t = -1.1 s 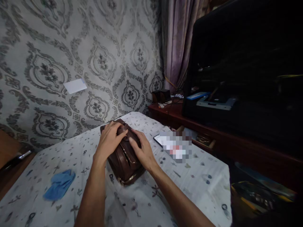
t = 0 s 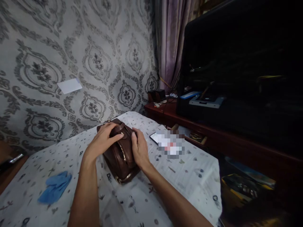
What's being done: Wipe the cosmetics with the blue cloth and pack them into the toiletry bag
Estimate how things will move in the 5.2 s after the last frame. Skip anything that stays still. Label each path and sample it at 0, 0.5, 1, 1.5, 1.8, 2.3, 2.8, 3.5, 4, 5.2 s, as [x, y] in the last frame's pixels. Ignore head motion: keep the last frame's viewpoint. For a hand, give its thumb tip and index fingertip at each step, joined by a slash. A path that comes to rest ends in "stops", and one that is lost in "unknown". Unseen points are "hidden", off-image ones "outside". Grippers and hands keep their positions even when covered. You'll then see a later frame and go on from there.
left hand: [123, 133]/[122, 128] [126, 146]/[124, 127] [127, 145]/[124, 126] [121, 127]/[121, 130] [118, 121]/[119, 124] [120, 122]/[122, 125] [114, 127]/[112, 126] [114, 131]/[111, 138] [131, 139]/[131, 135] [132, 157]/[138, 149]
right hand: [134, 133]/[131, 129] [134, 133]/[133, 128] [136, 132]/[135, 128] [130, 147]/[130, 135] [130, 147]/[130, 135] [129, 147]/[130, 135] [123, 151]/[131, 134] [123, 150]/[130, 134] [141, 138]/[139, 131] [139, 136]/[136, 139]

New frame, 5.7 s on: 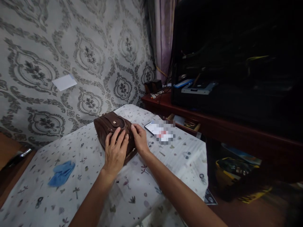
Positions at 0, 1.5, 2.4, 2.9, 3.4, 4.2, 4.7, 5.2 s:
left hand: [126, 142]/[131, 135] [126, 144]/[128, 140] [115, 117]/[112, 109] [118, 114]/[115, 118] [118, 114]/[115, 119] [106, 126]/[105, 132] [107, 136]/[107, 135] [119, 152]/[122, 142]
right hand: [131, 125]/[128, 127] [127, 142]/[124, 139] [129, 145]/[124, 140] [129, 146]/[124, 140] [128, 148]/[123, 143] [125, 148]/[119, 141] [126, 148]/[120, 140] [127, 134]/[123, 129]

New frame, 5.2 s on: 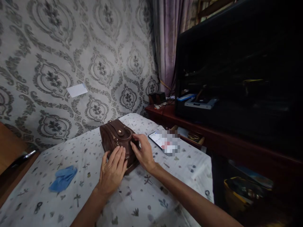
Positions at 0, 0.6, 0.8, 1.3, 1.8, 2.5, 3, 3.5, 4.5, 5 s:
left hand: [124, 159]/[127, 149] [125, 160]/[129, 151] [125, 160]/[129, 152] [125, 160]/[129, 152] [124, 161]/[131, 153] [125, 162]/[131, 152] [124, 162]/[131, 152] [124, 162]/[131, 152] [125, 162]/[130, 155] [126, 163]/[131, 158]
right hand: [132, 142]/[129, 136] [125, 125]/[123, 123] [128, 124]/[126, 122] [128, 128]/[128, 126] [127, 131]/[128, 132] [131, 128]/[132, 133] [131, 128]/[132, 133] [132, 130]/[133, 136] [117, 136]/[114, 136] [121, 146]/[118, 148]

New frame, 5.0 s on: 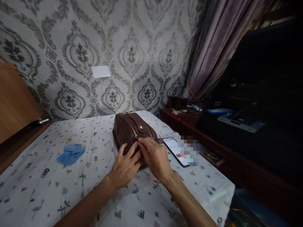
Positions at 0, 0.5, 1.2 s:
right hand: [141, 142]/[136, 143] [155, 148]/[154, 136] [156, 141]/[153, 139]

